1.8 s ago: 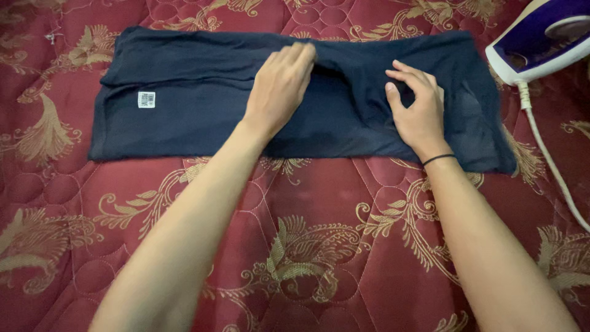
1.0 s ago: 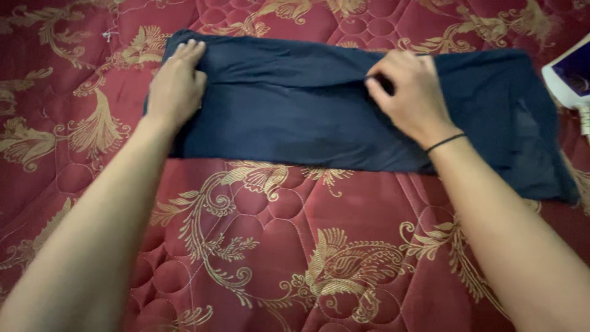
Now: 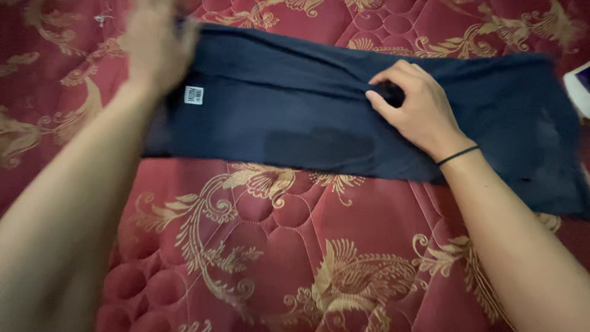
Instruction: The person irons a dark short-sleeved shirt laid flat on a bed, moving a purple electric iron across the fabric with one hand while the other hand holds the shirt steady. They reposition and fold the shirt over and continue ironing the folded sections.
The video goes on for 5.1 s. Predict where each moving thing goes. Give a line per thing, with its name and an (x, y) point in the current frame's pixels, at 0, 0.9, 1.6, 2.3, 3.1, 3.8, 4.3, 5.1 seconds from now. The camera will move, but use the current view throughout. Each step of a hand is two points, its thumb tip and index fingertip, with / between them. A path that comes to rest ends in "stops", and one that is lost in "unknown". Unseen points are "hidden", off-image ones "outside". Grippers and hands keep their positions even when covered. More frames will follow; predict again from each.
purple and white electric iron: (580, 88) (580, 88) (580, 88) (580, 88) (580, 88) (580, 88) outside (488, 152)
left hand: (193, 27)/(181, 14) (188, 55)/(198, 30) (386, 101)/(382, 93) (423, 139)/(425, 125) (530, 207)/(549, 192) (444, 145)/(445, 101) (442, 147)/(447, 101) (425, 145)/(437, 101)
right hand: (370, 98)/(376, 86) (380, 77)/(377, 80) (534, 122)/(552, 129) (535, 152)/(545, 163) (552, 73)/(546, 78) (504, 145)/(549, 114) outside (501, 118)/(510, 111)

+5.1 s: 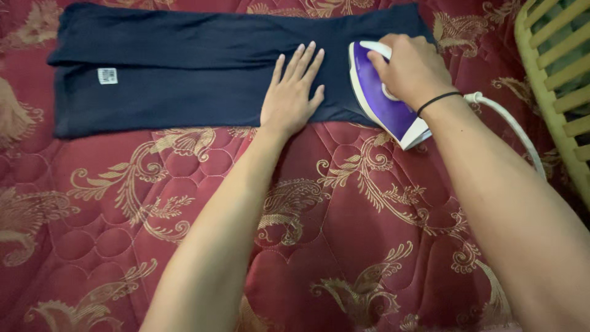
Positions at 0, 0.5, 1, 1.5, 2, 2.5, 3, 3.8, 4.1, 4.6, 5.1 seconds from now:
purple and white electric iron: (389, 92) (411, 80) (406, 95) (410, 91) (407, 64) (405, 99) (397, 80) (402, 83) (402, 49) (403, 68) (412, 85)
left hand: (323, 90)/(322, 49) (307, 87)/(311, 51) (318, 88)/(322, 52) (319, 86)/(320, 53) stops
right hand: (372, 56)/(381, 50) (391, 37)/(403, 57) (388, 55)/(402, 52) (399, 54)/(401, 42) (401, 22)/(411, 14) (384, 62)/(390, 73) (387, 41)/(396, 36) (390, 42)/(400, 38) (399, 2)/(410, 1) (392, 35)/(408, 29) (387, 55)/(395, 61)

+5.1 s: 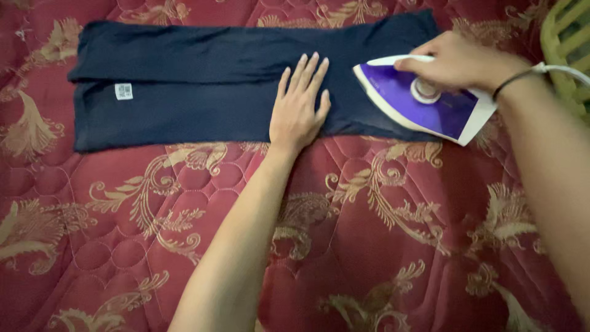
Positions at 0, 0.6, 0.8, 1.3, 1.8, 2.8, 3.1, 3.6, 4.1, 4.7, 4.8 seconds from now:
purple and white electric iron: (424, 97) (401, 63) (400, 105) (388, 74) (393, 102) (370, 97) (363, 61) (355, 89) (355, 56) (329, 60) (328, 56)
left hand: (326, 94)/(323, 57) (324, 94)/(323, 57) (322, 91)/(320, 57) (322, 94)/(320, 57) (321, 95)/(317, 56) (316, 91)/(302, 52) (316, 93)/(301, 53) (274, 79)/(274, 53) (268, 83)/(265, 69) (265, 76)/(239, 44) (265, 77)/(238, 45)
right hand: (398, 66)/(407, 70) (377, 28)/(401, 24) (373, 88)/(393, 92) (369, 42)/(397, 27) (364, 83)/(386, 86) (347, 80)/(374, 65) (341, 28)/(374, 22) (327, 76)/(352, 57) (324, 35)/(359, 37) (306, 50)/(333, 34) (298, 30)/(336, 37)

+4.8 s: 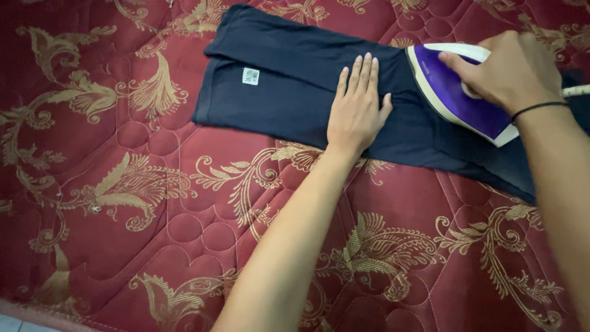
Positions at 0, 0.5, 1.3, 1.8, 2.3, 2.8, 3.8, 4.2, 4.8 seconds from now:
purple and white electric iron: (465, 92) (452, 87) (372, 77) (349, 65) (357, 78) (326, 55) (309, 58) (280, 57) (302, 76)
left hand: (388, 96)/(373, 60) (369, 76)/(365, 48) (241, 47)/(227, 25) (235, 8)/outside (248, 42)/(248, 9) (233, 61)/(225, 29) (234, 62)/(223, 27) (237, 65)/(220, 30) (231, 10)/outside
right hand: (445, 59)/(479, 75) (422, 62)/(454, 68) (341, 56)/(376, 70) (320, 41)/(356, 30) (331, 49)/(352, 56) (304, 20)/(326, 21) (277, 26)/(313, 22) (249, 26)/(276, 20) (270, 43)/(295, 46)

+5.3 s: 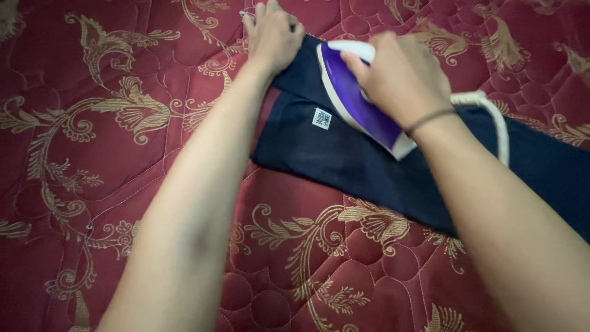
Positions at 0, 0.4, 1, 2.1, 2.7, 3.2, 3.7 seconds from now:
purple and white electric iron: (367, 96) (381, 106) (361, 87) (381, 114) (362, 89) (458, 142) hidden
left hand: (301, 25)/(294, 26) (321, 79)/(323, 34) (313, 90)/(307, 45) (308, 83)/(308, 44) (308, 86)/(308, 49) (307, 85)/(309, 58) (308, 84)/(312, 51)
right hand: (346, 56)/(372, 53) (349, 66)/(386, 66) (344, 43)/(375, 38) (349, 78)/(386, 82) (355, 57)/(356, 51) (425, 118)/(467, 139) unknown

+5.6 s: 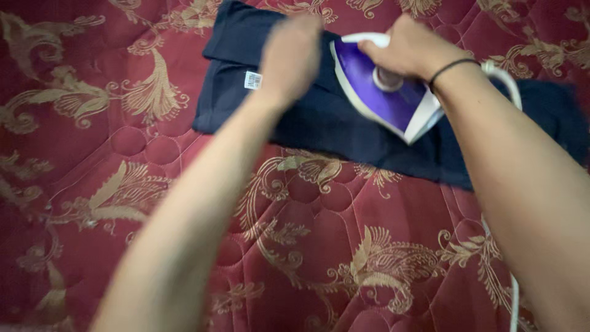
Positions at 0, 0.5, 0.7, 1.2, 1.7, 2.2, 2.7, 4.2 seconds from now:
purple and white electric iron: (385, 87) (371, 80) (398, 81) (464, 82) (462, 82) (518, 160) (547, 133) (540, 171)
left hand: (307, 42)/(312, 36) (332, 71)/(325, 33) (331, 70)/(323, 29) (330, 71)/(330, 32) (334, 72)/(340, 35) (332, 72)/(338, 38) (331, 72)/(334, 39) (453, 150)/(466, 113)
right hand: (363, 45)/(393, 48) (350, 41)/(372, 37) unknown

